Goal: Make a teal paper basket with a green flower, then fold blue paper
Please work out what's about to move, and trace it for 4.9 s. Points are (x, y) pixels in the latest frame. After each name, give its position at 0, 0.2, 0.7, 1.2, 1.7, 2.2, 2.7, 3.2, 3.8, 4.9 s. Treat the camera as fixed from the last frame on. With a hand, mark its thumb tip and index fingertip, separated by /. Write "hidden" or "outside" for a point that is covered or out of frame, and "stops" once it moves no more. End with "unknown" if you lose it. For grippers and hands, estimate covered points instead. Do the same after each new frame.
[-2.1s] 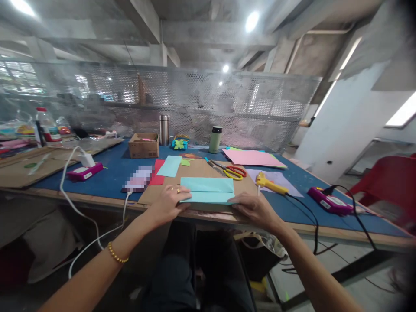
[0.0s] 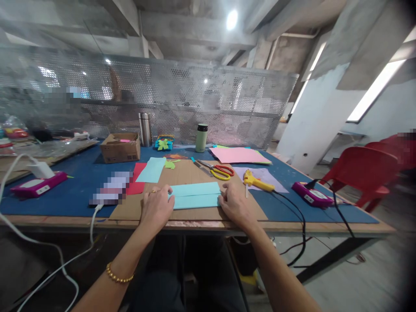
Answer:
left hand: (171, 194)/(172, 193) (171, 194)/(171, 194) (172, 195)/(171, 193) (168, 196)/(170, 191) (167, 195)/(166, 190) (168, 198)/(167, 203) (174, 211)/(167, 201) stops
right hand: (223, 196)/(222, 187) (223, 196)/(223, 188) (224, 197)/(223, 187) (223, 196)/(221, 188) (222, 196)/(212, 189) stops

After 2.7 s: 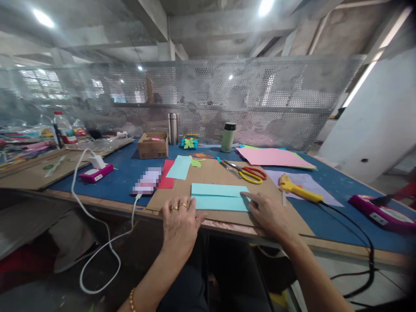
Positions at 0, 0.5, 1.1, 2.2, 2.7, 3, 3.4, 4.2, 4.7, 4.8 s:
left hand: (202, 211)/(196, 200) (203, 211)/(196, 200) (204, 211)/(199, 202) (204, 209)/(198, 200) (202, 209)/(196, 199) (202, 209)/(196, 199) (208, 211)/(196, 203) (210, 202)/(197, 204) stops
right hand: (252, 202)/(242, 193) (252, 202)/(242, 193) (253, 202)/(242, 193) (251, 201)/(242, 193) (252, 201)/(242, 193) (252, 202)/(242, 194) (254, 203)/(248, 190) (255, 204)/(253, 189) stops

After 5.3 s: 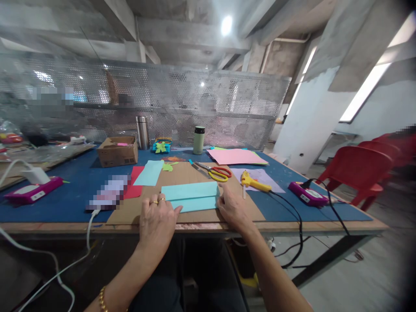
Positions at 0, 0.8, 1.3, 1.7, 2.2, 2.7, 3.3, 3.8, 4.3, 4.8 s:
left hand: (179, 204)/(168, 207) (178, 205)/(166, 205) (178, 205)/(171, 202) (178, 205)/(179, 195) (179, 206)/(184, 206) (180, 210)/(187, 201) (189, 222)/(192, 199) stops
right hand: (222, 199)/(219, 186) (222, 197)/(219, 187) (219, 198)/(211, 192) (219, 198)/(211, 194) (219, 197)/(212, 195) (221, 200)/(219, 198) (221, 200)/(218, 190) (222, 199)/(218, 190) (221, 195)/(215, 199) (194, 222)/(191, 196)

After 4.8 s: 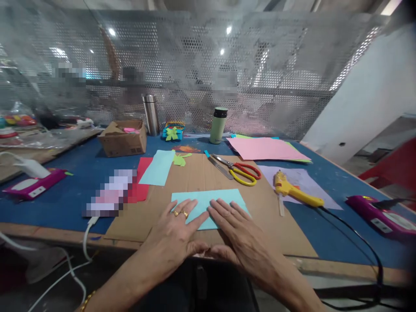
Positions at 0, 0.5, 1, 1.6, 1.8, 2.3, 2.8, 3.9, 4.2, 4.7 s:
left hand: (207, 243)/(209, 213) (201, 245)/(198, 219) (200, 245)/(193, 220) (200, 245)/(189, 218) (200, 245)/(191, 220) (199, 245)/(181, 217) (201, 250)/(184, 225) (225, 261)/(205, 206) (226, 262)/(205, 207) (220, 245)/(202, 205)
right hand: (211, 247)/(208, 208) (211, 247)/(207, 209) (212, 245)/(207, 209) (211, 243)/(207, 208) (211, 243)/(206, 208) (210, 243)/(206, 208) (209, 241)/(205, 208) (223, 249)/(223, 213) (234, 249)/(234, 220) (222, 225)/(222, 203)

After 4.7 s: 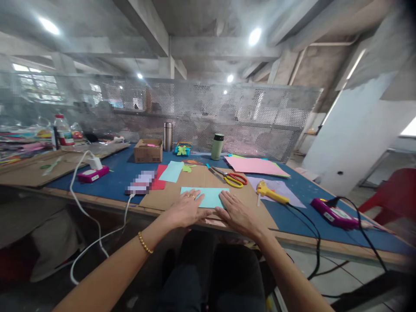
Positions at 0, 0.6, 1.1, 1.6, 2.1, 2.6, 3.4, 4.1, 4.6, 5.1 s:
left hand: (213, 212)/(203, 196) (206, 193)/(196, 189) (203, 191)/(189, 181) (199, 208)/(195, 195) (198, 209)/(194, 195) (199, 210)/(195, 195) (221, 234)/(211, 208) (184, 224)/(182, 206) (204, 194)/(201, 191) (207, 198)/(207, 189)
right hand: (216, 209)/(217, 197) (215, 208)/(216, 197) (215, 208)/(217, 197) (215, 209)/(217, 197) (202, 217)/(204, 199) (221, 213)/(227, 196) (208, 230)/(209, 196) stops

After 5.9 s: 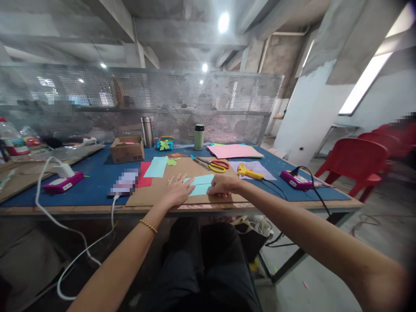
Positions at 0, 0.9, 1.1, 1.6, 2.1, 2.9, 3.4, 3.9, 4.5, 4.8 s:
left hand: (194, 186)/(194, 179) (194, 186)/(194, 179) (193, 186)/(193, 179) (198, 184)/(195, 179) (207, 193)/(202, 194) (187, 194)/(183, 191) (171, 195)/(163, 191) (168, 183)/(164, 187) (191, 199)/(187, 185) (203, 185)/(192, 179)
right hand: (208, 194)/(217, 195) (211, 178)/(212, 180) (206, 181)/(206, 181) (209, 180)/(209, 179) stops

